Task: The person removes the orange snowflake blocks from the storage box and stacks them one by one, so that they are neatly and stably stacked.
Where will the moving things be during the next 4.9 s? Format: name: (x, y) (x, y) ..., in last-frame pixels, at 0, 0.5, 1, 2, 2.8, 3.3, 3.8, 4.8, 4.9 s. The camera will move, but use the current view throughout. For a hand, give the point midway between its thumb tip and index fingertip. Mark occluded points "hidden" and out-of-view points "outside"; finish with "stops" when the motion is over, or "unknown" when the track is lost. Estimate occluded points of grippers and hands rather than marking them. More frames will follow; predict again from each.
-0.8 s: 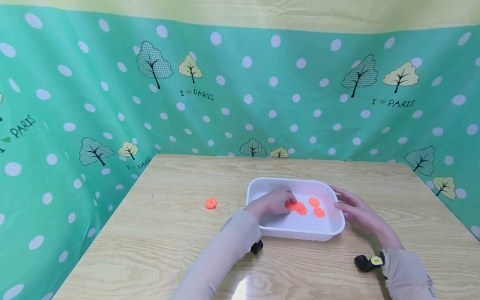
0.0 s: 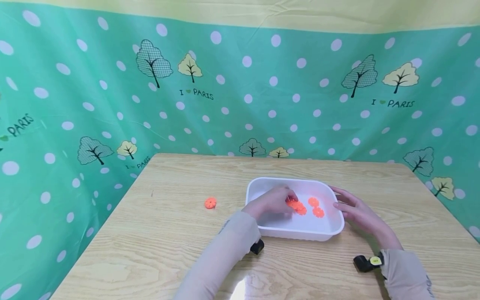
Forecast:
orange snowflake block: (292, 203) (293, 197) (287, 191) (254, 186) (221, 189) (212, 197) (210, 200) stops
left hand: (293, 208) (295, 202) (287, 195) (254, 188) (220, 191) (210, 198) (209, 201) stops

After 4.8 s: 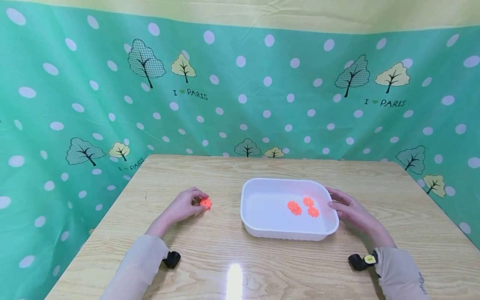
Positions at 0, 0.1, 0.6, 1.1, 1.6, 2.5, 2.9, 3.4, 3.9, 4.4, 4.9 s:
left hand: (203, 204) (203, 203) (214, 193) (236, 189) (257, 193) (287, 198) (290, 205) (294, 209) (296, 211) (291, 213) (292, 212)

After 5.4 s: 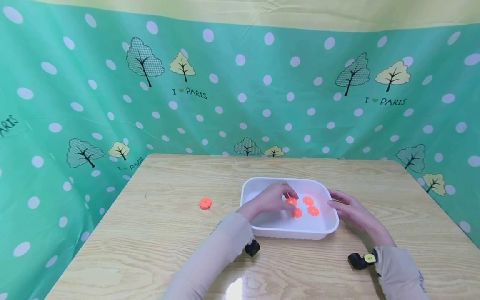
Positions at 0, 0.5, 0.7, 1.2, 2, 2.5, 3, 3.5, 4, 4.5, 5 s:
orange snowflake block: (291, 201) (286, 198) (281, 197) (268, 195) (242, 189) (221, 190) (208, 195) (206, 199) stops
left hand: (295, 206) (288, 202) (285, 201) (271, 200) (246, 192) (224, 192) (210, 197) (207, 203) (209, 201) (230, 193) (266, 195)

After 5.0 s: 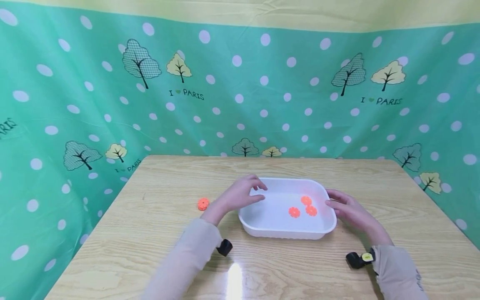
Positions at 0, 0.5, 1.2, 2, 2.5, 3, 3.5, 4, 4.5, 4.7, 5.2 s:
orange snowflake block: (294, 212) (294, 212) (294, 212) (293, 213) (290, 214) (290, 206) (281, 199) (266, 195) (245, 192) (236, 192) (213, 196)
left hand: (264, 195) (282, 202) (291, 210) (292, 219) (290, 218) (290, 210) (281, 202) (266, 198) (244, 195) (235, 194) (211, 197)

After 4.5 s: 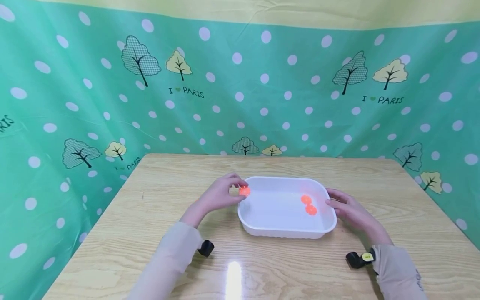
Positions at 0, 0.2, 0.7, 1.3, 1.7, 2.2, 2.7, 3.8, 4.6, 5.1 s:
orange snowflake block: (245, 191) (236, 191) (212, 195) (202, 201) stops
left hand: (244, 194) (234, 193) (211, 196) (200, 202) (202, 199) (229, 192) (272, 195) (314, 204) (316, 211) (316, 214)

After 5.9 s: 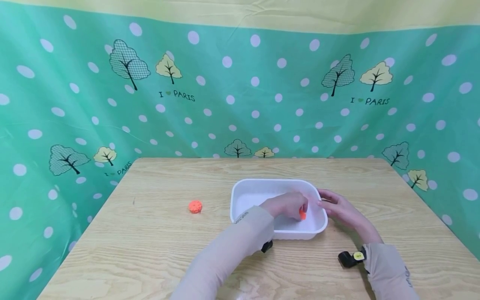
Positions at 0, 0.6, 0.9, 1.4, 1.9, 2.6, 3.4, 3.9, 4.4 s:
orange snowflake block: (302, 213) (303, 216) (303, 217) (302, 209) (288, 197) (266, 190) (229, 188) (210, 195) (196, 202)
left hand: (302, 218) (304, 220) (303, 220) (301, 213) (290, 201) (268, 193) (230, 191) (209, 197) (196, 203)

